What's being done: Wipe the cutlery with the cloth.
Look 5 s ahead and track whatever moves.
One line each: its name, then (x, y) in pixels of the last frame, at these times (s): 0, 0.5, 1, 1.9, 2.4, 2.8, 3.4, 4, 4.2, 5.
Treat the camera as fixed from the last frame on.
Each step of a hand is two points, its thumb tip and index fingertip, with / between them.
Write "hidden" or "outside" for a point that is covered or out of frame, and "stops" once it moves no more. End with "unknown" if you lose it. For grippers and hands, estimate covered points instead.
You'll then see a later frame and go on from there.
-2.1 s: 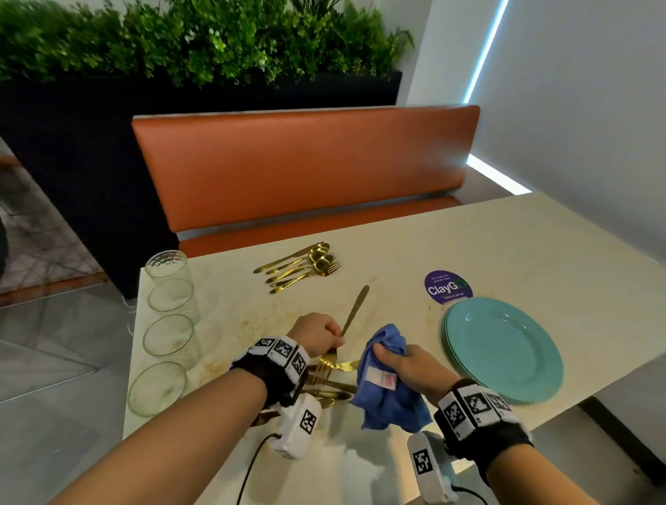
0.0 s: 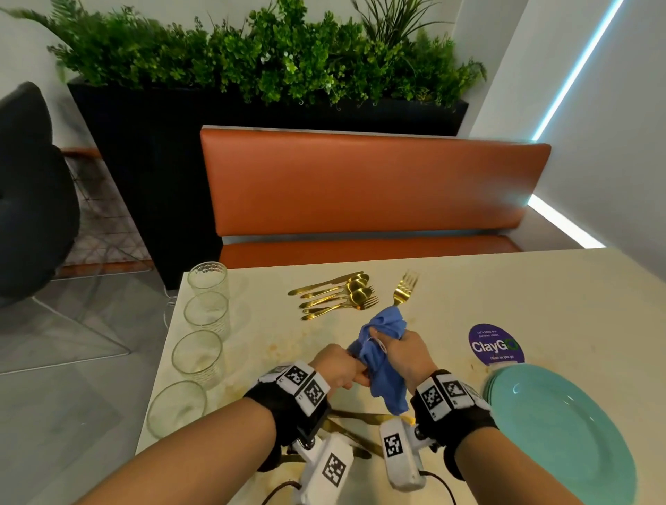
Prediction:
blue cloth: (382, 359) (386, 370) (385, 360) (422, 384) (442, 442) (428, 427) (402, 406) (442, 384) (385, 367) (385, 367)
gold fork: (390, 318) (386, 316) (356, 301) (341, 319) stops
gold knife: (366, 418) (366, 418) (366, 418) (366, 418) (366, 419) (360, 402) (360, 374) (349, 322) (389, 328) (406, 305)
left hand: (360, 368)/(365, 368) (360, 329)/(360, 323) (358, 304)/(355, 310) (354, 392)/(353, 385) (343, 403)/(346, 395) (341, 396)/(339, 396) (346, 359)/(351, 358) (330, 325)/(333, 327) (358, 349)/(367, 355) (355, 347)/(358, 361)
right hand: (371, 330)/(374, 341) (372, 347)/(374, 354) (373, 343)/(377, 349) (408, 358)/(417, 367) (428, 412)/(436, 421) (418, 412)/(423, 417) (389, 397)/(394, 395) (433, 354)/(439, 371) (387, 328)/(382, 341) (375, 331)/(373, 343)

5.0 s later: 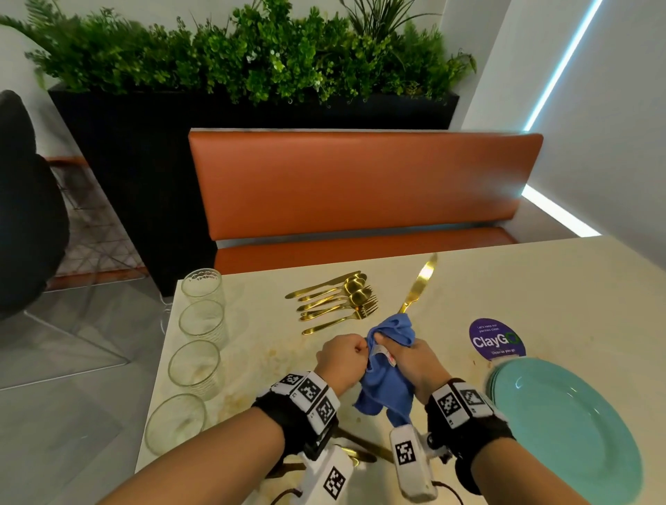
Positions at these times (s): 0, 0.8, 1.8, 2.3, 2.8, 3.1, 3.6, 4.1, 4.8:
blue cloth: (387, 370) (376, 328) (405, 333) (422, 396) (462, 458) (465, 456) (413, 405) (409, 429) (472, 345)
gold knife: (406, 305) (339, 277) (321, 279) (315, 282) stops
gold knife: (356, 440) (356, 440) (356, 440) (356, 440) (359, 442) (364, 435) (389, 362) (381, 347) (393, 334)
left hand: (356, 349)/(359, 364) (344, 279)/(341, 282) (320, 278)/(319, 277) (350, 415)/(352, 408) (344, 435)/(354, 419) (350, 437)/(353, 418) (390, 363)/(387, 365) (383, 337)/(383, 337) (361, 332)/(360, 342)
right hand: (375, 333)/(374, 346) (361, 313)/(369, 321) (390, 318)/(397, 322) (402, 379)/(413, 374) (442, 435)/(457, 434) (445, 432)/(460, 431) (404, 361)/(398, 379) (386, 406)/(392, 406) (463, 319)/(463, 331)

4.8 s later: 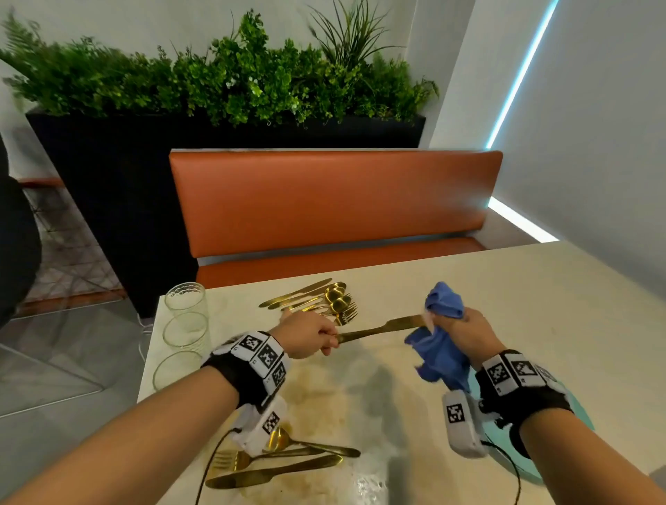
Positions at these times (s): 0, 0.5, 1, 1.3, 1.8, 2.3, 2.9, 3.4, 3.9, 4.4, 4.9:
blue cloth: (440, 338) (377, 350) (374, 350) (385, 359) (372, 339) (395, 319) (370, 326) (388, 368) (395, 438) (369, 447) (358, 422)
gold knife: (369, 332) (386, 316) (377, 287) (384, 303) (333, 280) (284, 279) (298, 290) stops
gold spoon: (310, 445) (310, 445) (310, 445) (310, 445) (310, 445) (310, 445) (310, 445) (310, 445) (303, 448) (347, 369) (343, 350)
left hand: (339, 333)/(339, 342) (352, 364)/(360, 364) (346, 347)/(352, 355) (359, 318)/(358, 319) (339, 279)/(335, 285) (283, 282)/(278, 283) (287, 288)/(287, 291) (330, 362)/(325, 358) (299, 435)/(300, 437) (350, 377)/(346, 377) (350, 355)/(346, 357)
right hand: (431, 315)/(432, 326) (381, 311)/(376, 329) (362, 325)/(358, 336) (378, 332)/(381, 343) (355, 320)/(362, 327) (382, 305)/(388, 310) (361, 311)/(364, 317) (371, 346)/(383, 354) (382, 391)/(391, 414) (351, 405)/(357, 425) (351, 396)/(352, 402)

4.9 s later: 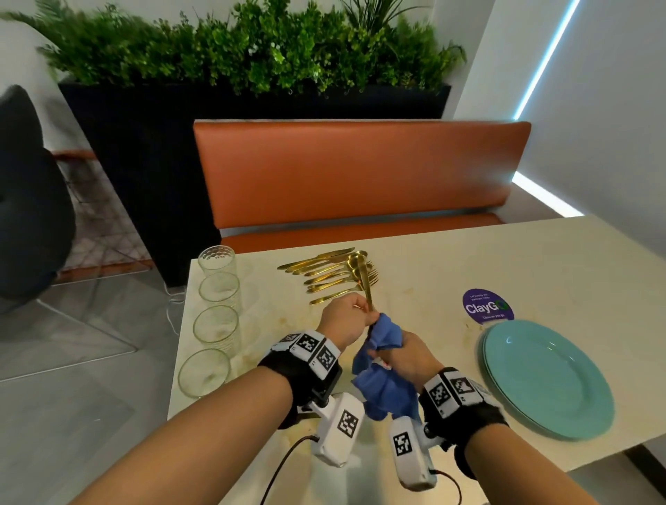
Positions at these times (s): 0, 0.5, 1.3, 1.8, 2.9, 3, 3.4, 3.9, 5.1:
blue cloth: (383, 370) (414, 327) (385, 324) (377, 324) (397, 342) (395, 349) (408, 389) (368, 376) (436, 289)
gold spoon: (369, 305) (372, 287) (384, 279) (356, 276) (339, 291) stops
gold fork: (304, 397) (304, 397) (304, 397) (304, 397) (304, 397) (304, 397) (310, 380) (367, 318) (391, 277)
left hand: (375, 311)/(372, 311) (342, 270)/(337, 263) (363, 334)/(363, 335) (354, 281)/(352, 283) (314, 377)/(308, 368) (303, 385)/(302, 382) (309, 376)/(307, 374) (369, 318)/(368, 319) (359, 295)/(365, 303)
right hand: (376, 348)/(378, 353) (398, 308)/(402, 311) (371, 296)/(376, 308) (361, 308)/(366, 317) (382, 311)/(388, 327) (382, 317)/(387, 333) (393, 351)/(399, 372) (350, 349)/(356, 359) (435, 261)/(437, 276)

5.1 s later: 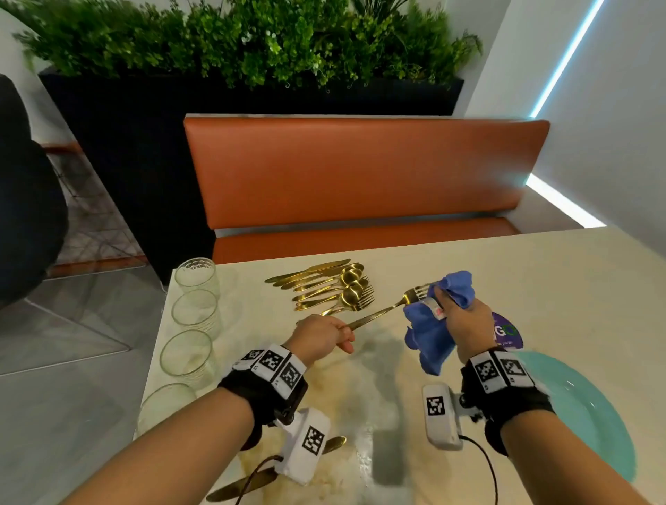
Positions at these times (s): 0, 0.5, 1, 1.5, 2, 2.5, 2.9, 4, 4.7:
blue cloth: (435, 323) (382, 348) (378, 366) (392, 364) (419, 373) (383, 415) (397, 470) (405, 415) (449, 334)
gold fork: (383, 310) (393, 312) (367, 313) (333, 306) (337, 309) stops
gold knife: (278, 470) (278, 470) (278, 470) (278, 470) (278, 470) (291, 459) (291, 465) (365, 351) (362, 310)
left hand: (347, 326)/(354, 335) (367, 364)/(372, 363) (364, 310)/(361, 312) (337, 298)/(330, 299) (336, 316)/(333, 313) (288, 455)/(286, 444) (287, 475)/(283, 458) (364, 340)/(353, 326) (327, 313)/(326, 330)
right hand: (435, 291)/(437, 307) (374, 313)/(372, 329) (362, 345)/(366, 356) (380, 355)/(388, 357) (403, 357)/(414, 367) (367, 395)/(378, 393) (377, 441)/(388, 441) (386, 385)/(390, 393) (438, 312)/(446, 323)

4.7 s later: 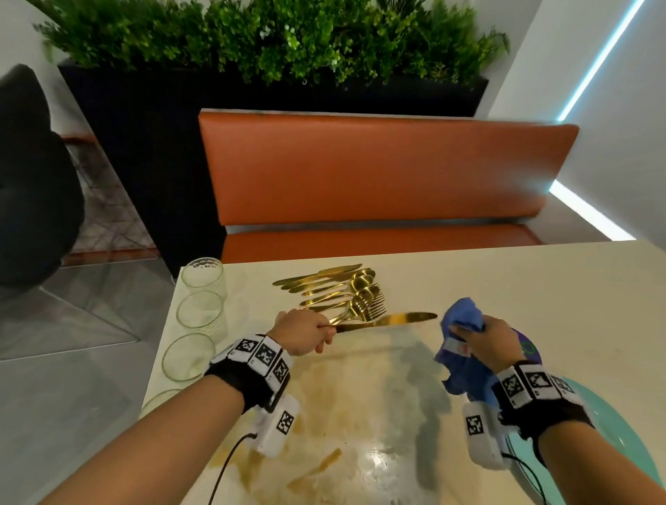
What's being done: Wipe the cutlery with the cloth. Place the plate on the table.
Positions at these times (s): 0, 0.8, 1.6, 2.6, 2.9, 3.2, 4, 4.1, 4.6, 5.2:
blue cloth: (464, 352) (396, 349) (389, 375) (415, 378) (422, 381) (416, 373) (405, 353) (411, 367) (393, 499) outside
gold knife: (373, 323) (395, 327) (395, 320) (333, 300) (327, 283) (318, 276) (316, 287) stops
left hand: (335, 323)/(334, 340) (376, 357)/(380, 375) (363, 325)/(358, 334) (331, 302)/(327, 307) (321, 283)/(320, 288) (313, 275)/(310, 281) (396, 338)/(401, 334) (397, 353)/(400, 350) (374, 447)/(374, 440) outside
right hand: (453, 328)/(461, 340) (383, 318)/(384, 333) (377, 344)/(381, 359) (393, 357)/(403, 364) (400, 360)/(411, 367) (393, 350)/(401, 360) (419, 358)/(397, 330) (434, 377)/(407, 338) (412, 502)/(429, 487) outside

